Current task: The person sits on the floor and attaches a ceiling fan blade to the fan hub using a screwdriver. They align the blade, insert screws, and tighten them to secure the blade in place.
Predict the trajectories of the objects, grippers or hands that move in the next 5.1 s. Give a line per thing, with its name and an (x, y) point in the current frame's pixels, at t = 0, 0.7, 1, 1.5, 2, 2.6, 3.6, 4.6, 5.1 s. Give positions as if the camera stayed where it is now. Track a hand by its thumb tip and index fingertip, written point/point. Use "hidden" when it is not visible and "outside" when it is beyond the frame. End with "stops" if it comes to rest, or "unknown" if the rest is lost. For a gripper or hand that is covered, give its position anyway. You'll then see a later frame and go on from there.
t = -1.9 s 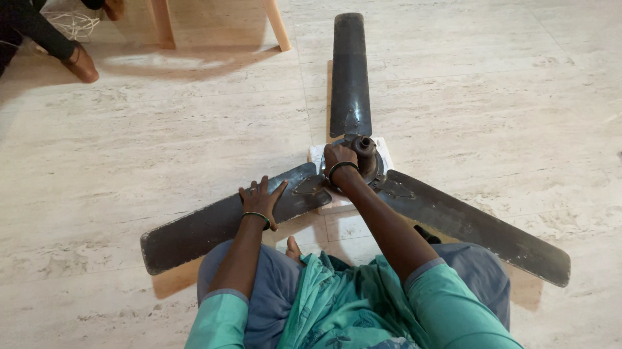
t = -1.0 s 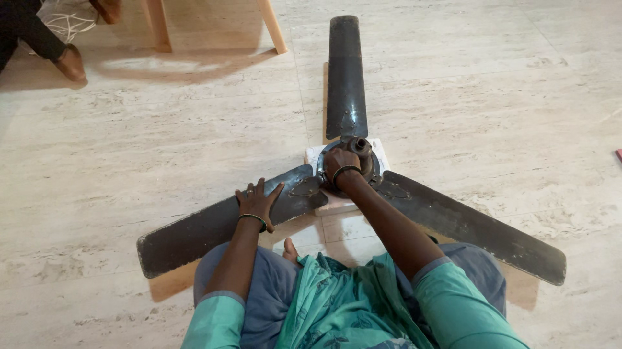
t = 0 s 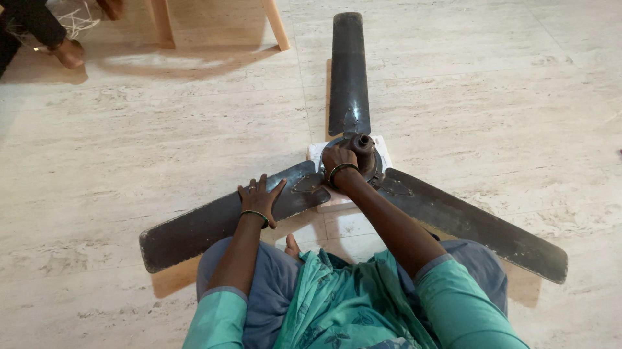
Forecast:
green-handled screwdriver: hidden (364, 229) (388, 232) (374, 228) (374, 217) (378, 216) (357, 228) (359, 227) (355, 219)
left hand: (275, 230)/(285, 180) (275, 229)/(284, 182) (275, 230)/(282, 185) (282, 230)/(286, 184) (305, 219)/(292, 181) (321, 215)/(318, 212) (348, 243)/(349, 247) (350, 234)/(351, 241) (346, 225)/(349, 233)
right hand: (330, 171)/(332, 159) (365, 234)/(368, 224) (387, 234)/(392, 226) (372, 229)/(375, 220) (373, 220)/(379, 211) (380, 211)/(384, 200) (358, 223)/(358, 212) (382, 173)/(382, 171) (371, 191)/(374, 189)

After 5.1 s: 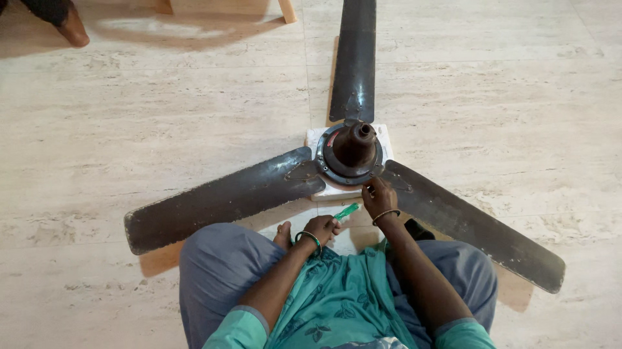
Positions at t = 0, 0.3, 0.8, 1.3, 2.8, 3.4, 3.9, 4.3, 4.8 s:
green-handled screwdriver: (345, 212) (313, 173) (304, 177) (323, 190) (287, 161) stops
left hand: (335, 219)/(337, 227) (306, 189)/(317, 193) (302, 193)/(312, 193) (315, 203)/(322, 206) (281, 174)/(286, 180) stops
right hand: (363, 186)/(367, 185) (364, 198)/(363, 192) (322, 239)/(314, 230) (332, 216)/(331, 210) (318, 169)/(322, 166) (317, 169)/(320, 164) (316, 169)/(317, 163) (319, 170)/(322, 166) (321, 170)/(324, 166)

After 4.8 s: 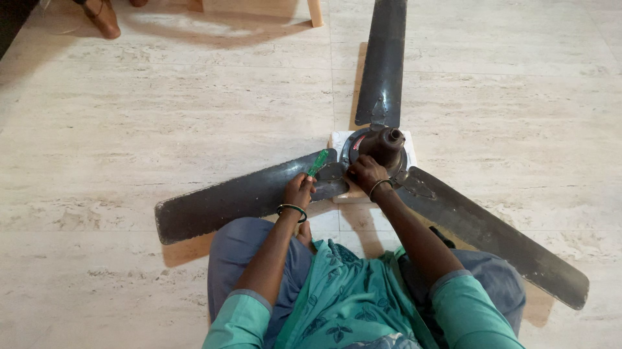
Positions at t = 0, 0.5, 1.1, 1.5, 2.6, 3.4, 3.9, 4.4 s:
green-handled screwdriver: (317, 164) (332, 173) (383, 168) (366, 160) (365, 160) (357, 161) stops
left hand: (311, 177)/(315, 183) (321, 186)/(325, 190) (318, 200)/(307, 174) (301, 215)/(300, 167) (298, 199)/(303, 168) stops
right hand: (349, 174)/(352, 170) (354, 175)/(357, 154) (384, 165)/(390, 152) (366, 159)/(370, 146) (360, 162)/(367, 150) (361, 156)/(360, 146) stops

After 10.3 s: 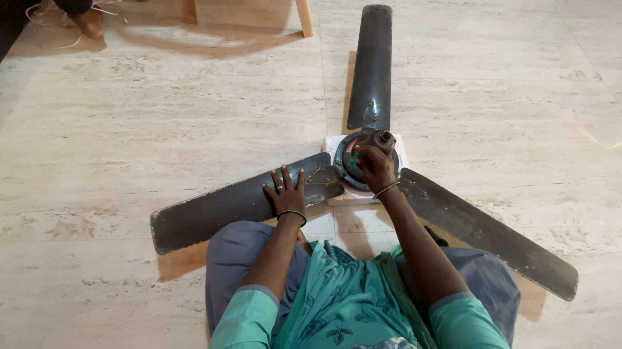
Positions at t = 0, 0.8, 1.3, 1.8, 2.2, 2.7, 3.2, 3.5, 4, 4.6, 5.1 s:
green-handled screwdriver: (354, 160) (349, 166) (355, 164) (350, 164) (353, 161) (351, 163) (351, 163) (353, 162) (351, 163) (348, 179) (369, 211)
right hand: (357, 159)/(357, 148) (349, 158)/(353, 153) (353, 156)/(358, 151) (351, 157)/(355, 150) (353, 153)/(359, 149) (351, 153)/(357, 149) (354, 156)/(354, 151) (352, 154)/(354, 149) (352, 154)/(358, 151) (354, 164)/(355, 161) (376, 209)/(372, 204)

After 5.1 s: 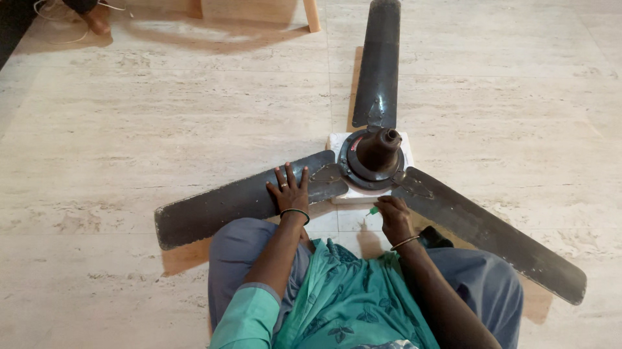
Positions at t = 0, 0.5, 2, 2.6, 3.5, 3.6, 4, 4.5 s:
green-handled screwdriver: (373, 210) hidden (381, 195) (365, 159) (363, 159) (363, 159) (365, 159) (358, 161)
left hand: (299, 197)/(305, 167) (297, 195)/(306, 166) (333, 231)/(336, 217) (310, 196)/(316, 169) stops
right hand: (380, 208)/(377, 203) (367, 223)/(359, 215) (384, 195)/(387, 183) (367, 160)/(370, 147) (367, 158)/(367, 146) (367, 158)/(367, 146) (369, 159)/(372, 147) (360, 160)/(361, 149)

